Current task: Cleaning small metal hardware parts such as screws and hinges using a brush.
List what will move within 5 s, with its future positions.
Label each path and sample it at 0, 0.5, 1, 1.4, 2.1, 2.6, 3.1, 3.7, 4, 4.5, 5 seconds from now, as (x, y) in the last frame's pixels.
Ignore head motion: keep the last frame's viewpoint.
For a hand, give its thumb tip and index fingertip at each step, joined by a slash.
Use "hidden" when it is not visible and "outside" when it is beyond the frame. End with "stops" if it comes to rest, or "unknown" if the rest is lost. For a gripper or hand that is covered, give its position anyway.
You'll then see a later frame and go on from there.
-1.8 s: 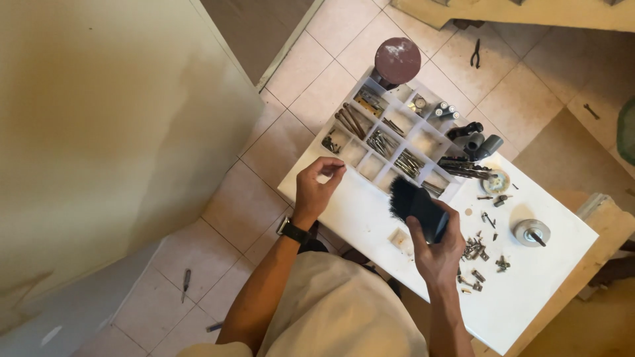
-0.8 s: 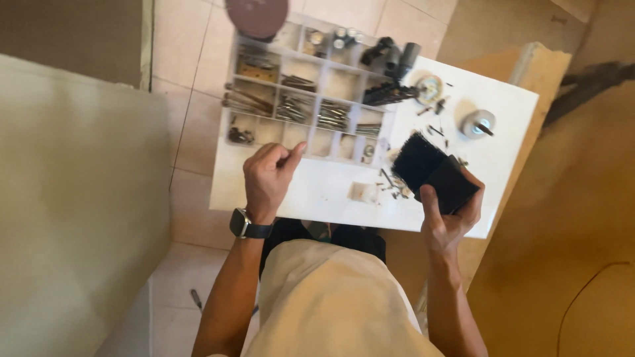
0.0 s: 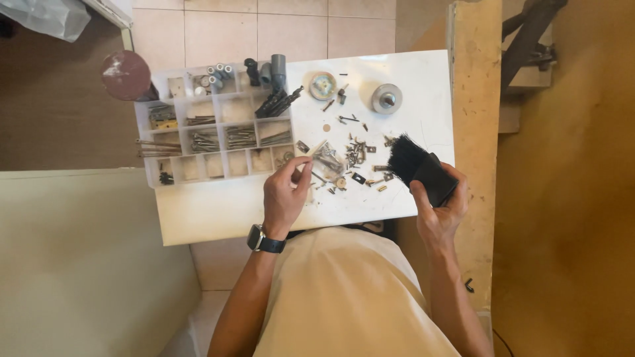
black hand brush: (422, 171) (447, 165) (438, 159) (436, 157) (382, 179) (356, 197) (376, 182) (378, 178) (401, 171) (390, 185) (389, 186)
small dark screw: hidden hidden hidden (369, 142) (345, 165) (326, 160) (330, 161) (339, 155) (344, 162) (344, 171) (338, 168)
left hand: (310, 167)/(308, 162) (357, 151)/(357, 141) (355, 135)/(356, 131) (368, 149)/(367, 142) (343, 173)/(346, 162) (321, 166)/(324, 155) (324, 166)/(326, 154) (332, 159)/(333, 151) (343, 169)/(341, 157) (340, 178)/(334, 163) (332, 172)/(334, 165)
right hand: (415, 184)/(439, 168) (444, 176)/(463, 161) (435, 168)/(449, 154) (433, 167)/(460, 145) (374, 192)/(399, 170) (348, 210)/(370, 190) (362, 194)/(393, 177) (368, 188)/(394, 167) (394, 181)/(421, 163) (383, 195)/(409, 170) (378, 197)/(407, 176)

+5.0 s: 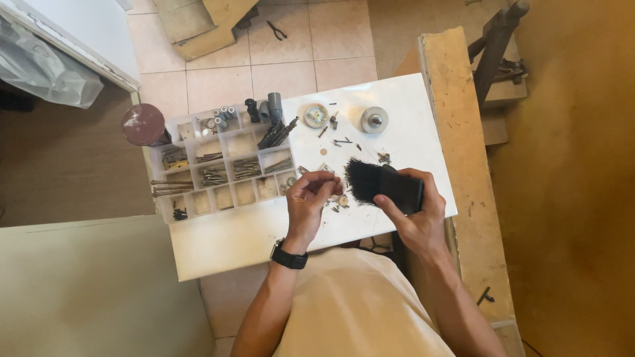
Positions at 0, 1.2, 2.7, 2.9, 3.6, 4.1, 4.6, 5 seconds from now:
black hand brush: (384, 186) (385, 175) (371, 192) (371, 191) (366, 193) (380, 189) (360, 194) (356, 195)
small dark screw: (337, 179) (341, 179) (335, 180) (338, 180) (331, 173) (325, 176) stops
left hand: (332, 184)/(333, 177) (335, 185)/(334, 175) (331, 185)/(326, 178) (334, 185)/(330, 178) (326, 179)/(324, 169) (320, 180)/(317, 174) stops
right hand: (376, 198)/(399, 175) (373, 188)/(399, 168) (363, 204)/(381, 185) (365, 200)/(394, 183) (366, 208)/(379, 184) (371, 205)/(387, 183) (358, 207)/(373, 182) (357, 209)/(372, 187)

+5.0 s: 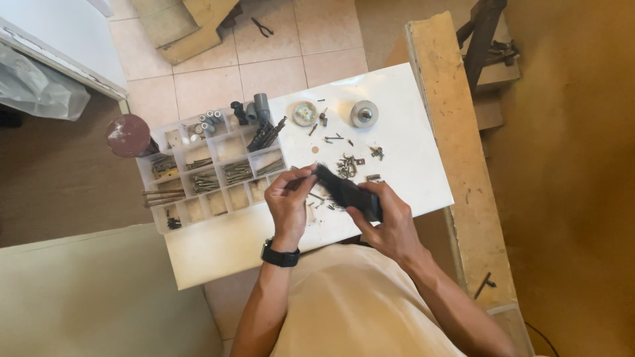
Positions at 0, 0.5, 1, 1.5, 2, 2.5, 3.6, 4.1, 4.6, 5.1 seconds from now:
black hand brush: (348, 193) (365, 195) (368, 186) (374, 189) (365, 199) (352, 191) (358, 180) (294, 201) (212, 224) (229, 208)
small dark screw: (315, 173) (316, 171) (328, 178) (332, 181) (326, 180) (315, 176) (329, 183) (247, 205) (169, 239) (160, 226)
left hand: (313, 178)/(309, 171) (310, 176)/(306, 168) (323, 185)/(320, 176) (325, 187)/(324, 179) (326, 188)/(318, 174) (317, 182)/(316, 172) (325, 189)/(322, 182) (247, 212)/(246, 202) (173, 240)/(170, 238) (166, 224)/(160, 223)
right hand: (350, 208)/(364, 185) (359, 209)/(372, 186) (368, 194)/(391, 171) (372, 202)/(394, 179) (366, 207)/(383, 183) (356, 204)/(370, 177) (354, 197)/(369, 177) (293, 212)/(304, 188) (212, 234)/(217, 209) (228, 217)/(237, 196)

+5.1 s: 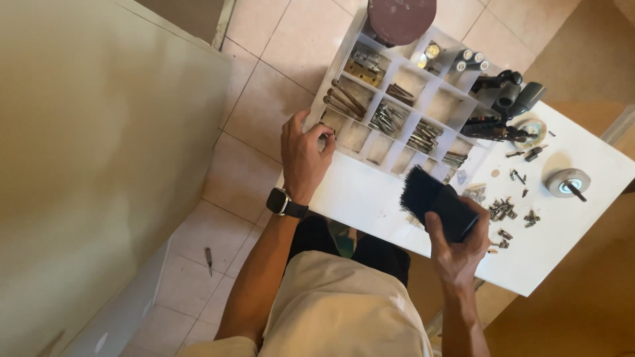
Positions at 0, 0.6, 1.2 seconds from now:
black hand brush: (439, 203) (492, 232) (574, 298)
left hand: (331, 139)/(328, 134) (374, 159)/(374, 152) (519, 264)/(527, 255)
right hand: (431, 213)/(460, 201) (481, 240)/(517, 233) (567, 303)/(593, 301)

